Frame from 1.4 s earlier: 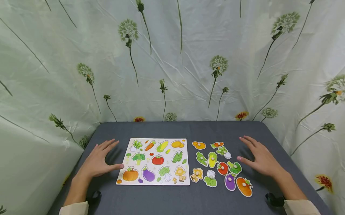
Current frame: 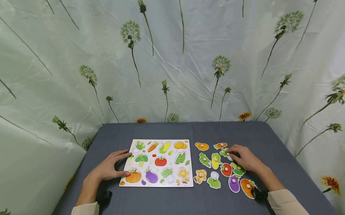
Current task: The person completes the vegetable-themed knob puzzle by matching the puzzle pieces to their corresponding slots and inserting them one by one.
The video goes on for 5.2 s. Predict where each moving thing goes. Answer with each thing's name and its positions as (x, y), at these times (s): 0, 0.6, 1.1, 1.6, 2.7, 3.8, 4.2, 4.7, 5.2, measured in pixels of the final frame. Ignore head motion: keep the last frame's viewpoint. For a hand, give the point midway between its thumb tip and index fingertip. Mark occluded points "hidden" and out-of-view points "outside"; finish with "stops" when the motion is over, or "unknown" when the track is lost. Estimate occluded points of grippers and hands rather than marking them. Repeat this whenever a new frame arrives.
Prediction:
white radish puzzle piece: (226, 154) (228, 153) (217, 146) (205, 144) (176, 143) (150, 145) (139, 148) (137, 148) (136, 148)
right hand: (227, 156) (228, 154) (217, 149) (205, 147) (175, 145) (149, 148) (139, 149) (136, 149) (134, 148)

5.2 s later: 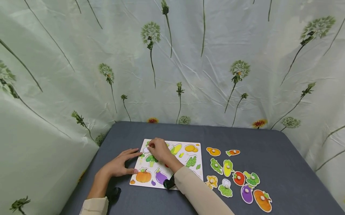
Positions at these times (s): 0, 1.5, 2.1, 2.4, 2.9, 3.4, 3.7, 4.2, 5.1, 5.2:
right hand: (145, 148) (155, 147) (170, 143) (179, 143) (197, 144) (217, 145) (228, 146) (236, 151) (233, 153) (234, 154)

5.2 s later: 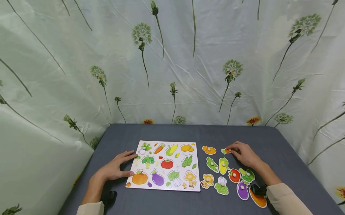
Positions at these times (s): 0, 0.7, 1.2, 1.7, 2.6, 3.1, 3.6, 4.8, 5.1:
orange carrot puzzle piece: (227, 150) (230, 151) (228, 149) (222, 147) (205, 145) (196, 144) (184, 143) (161, 147) (158, 148)
right hand: (229, 151) (230, 152) (228, 151) (221, 149) (204, 147) (194, 145) (182, 144) (160, 148) (157, 149)

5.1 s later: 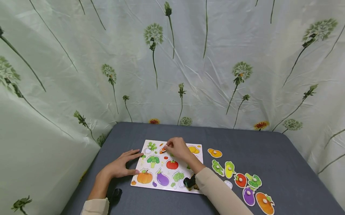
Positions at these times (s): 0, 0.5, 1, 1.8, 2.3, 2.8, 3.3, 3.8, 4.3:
right hand: (163, 149) (160, 150) (161, 151) (167, 151) (181, 149) (194, 151) (210, 154) (223, 161) (229, 170)

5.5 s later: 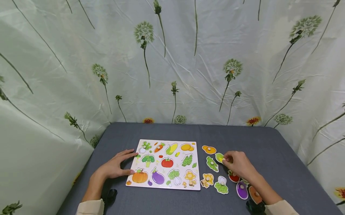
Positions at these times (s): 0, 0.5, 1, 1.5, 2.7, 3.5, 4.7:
yellow corn puzzle piece: (221, 159) (218, 157) (209, 153) (199, 150) (175, 148) (170, 150) (172, 148)
right hand: (222, 162) (219, 158) (211, 155) (199, 151) (175, 148) (169, 149) (179, 148)

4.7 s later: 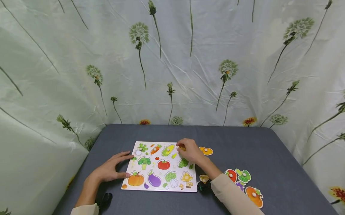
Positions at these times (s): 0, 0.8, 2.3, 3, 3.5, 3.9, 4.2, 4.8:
orange-yellow potato puzzle piece: (206, 151) (206, 151) (205, 151) (208, 149) (206, 147) (200, 145) (196, 144) (187, 144)
right hand: (175, 149) (199, 146) (204, 152) (207, 150) (205, 148) (200, 147) (196, 146) (186, 146)

